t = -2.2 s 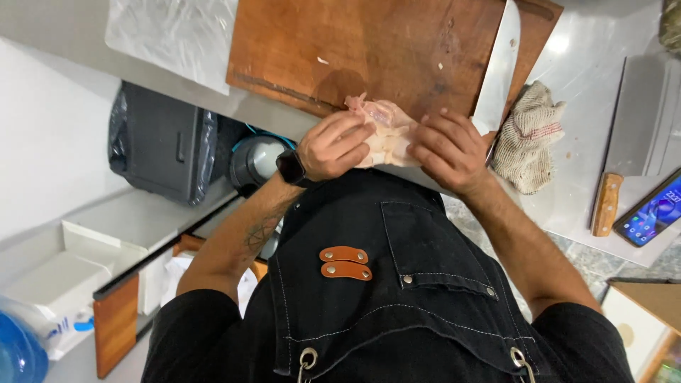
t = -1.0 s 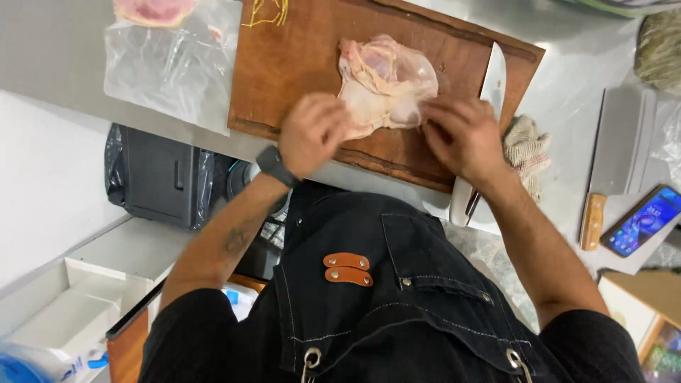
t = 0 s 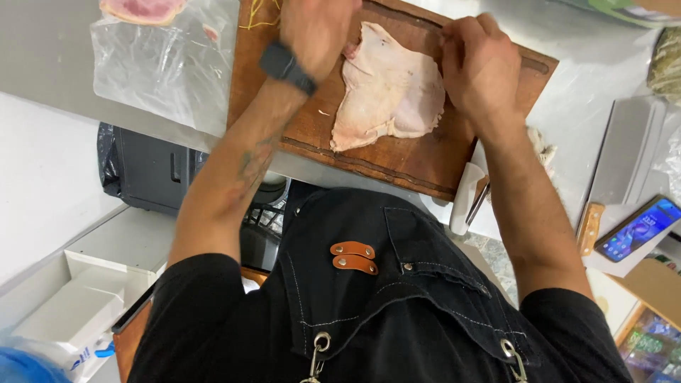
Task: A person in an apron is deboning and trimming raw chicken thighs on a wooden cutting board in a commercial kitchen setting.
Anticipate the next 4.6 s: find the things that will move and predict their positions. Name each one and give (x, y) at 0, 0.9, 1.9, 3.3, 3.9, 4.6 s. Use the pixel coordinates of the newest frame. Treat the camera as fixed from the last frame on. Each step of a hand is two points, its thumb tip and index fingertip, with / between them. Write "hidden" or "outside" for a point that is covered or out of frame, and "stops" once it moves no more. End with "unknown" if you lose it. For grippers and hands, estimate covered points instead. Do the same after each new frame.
raw boneless chicken thigh: (387, 90) (386, 97) (426, 68) (358, 101) (383, 111) (384, 120)
white-handled chef's knife: (476, 162) (476, 162) (476, 162) (389, 137) (370, 158) (351, 199)
right hand: (451, 51)/(439, 44) (423, 114)/(413, 94) (458, 86)/(471, 73) (383, 162)/(412, 131) (363, 174)/(383, 146) (347, 211)/(365, 181)

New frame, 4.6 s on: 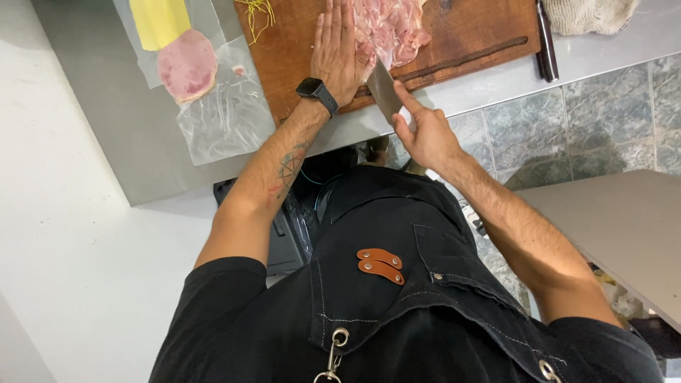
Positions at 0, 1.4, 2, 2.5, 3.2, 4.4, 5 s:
raw boneless chicken thigh: (385, 28) (361, 26) (345, 25) (349, 22) (368, 16) (378, 6) (379, 14)
white-handled chef's knife: (387, 96) (345, 75) (336, 26) (326, 41) (421, 18) (405, 40) (440, 65)
left hand: (370, 47)/(347, 2) (329, 33)/(326, 24) (323, 33)/(313, 27) (324, 32)/(321, 15) (377, 50)/(374, 8) (394, 45)/(394, 42) (392, 51)/(394, 48)
right hand: (395, 115)/(396, 80) (359, 108)/(367, 70) (351, 53)/(355, 9) (346, 78)/(343, 39) (422, 68)/(435, 48) (416, 87)/(424, 74) (447, 98)/(457, 112)

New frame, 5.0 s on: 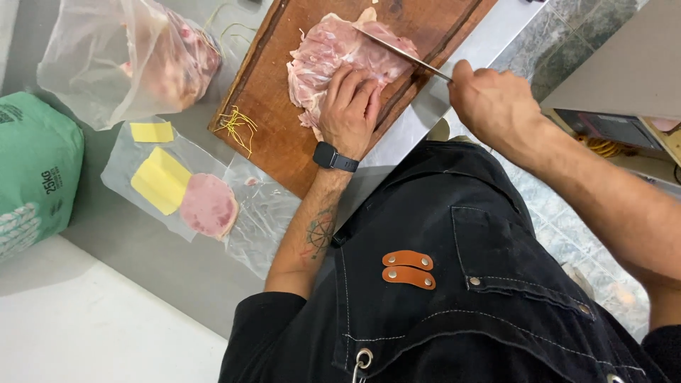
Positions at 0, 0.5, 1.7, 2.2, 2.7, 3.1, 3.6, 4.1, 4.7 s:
raw boneless chicken thigh: (346, 66) (347, 64) (347, 68) (353, 94) (360, 71) (325, 42) (324, 42) (314, 51) (333, 49)
white-handled chef's knife: (428, 67) (476, 50) outside stops
left hand: (376, 86)/(376, 83) (377, 100)/(376, 92) (344, 91)/(344, 98) (340, 114)/(332, 112) (322, 81)/(315, 78) (268, 66)/(272, 78) (327, 93)/(322, 102) (287, 105)/(269, 98) (318, 76)/(295, 73)
right hand: (453, 89)/(472, 94) (482, 63)/(497, 76) (365, 20)/(314, 7) (381, 69)/(367, 72) (366, 13)/(362, 11) outside (336, 106)/(343, 97) (331, 86)/(307, 88) (311, 59)/(301, 52)

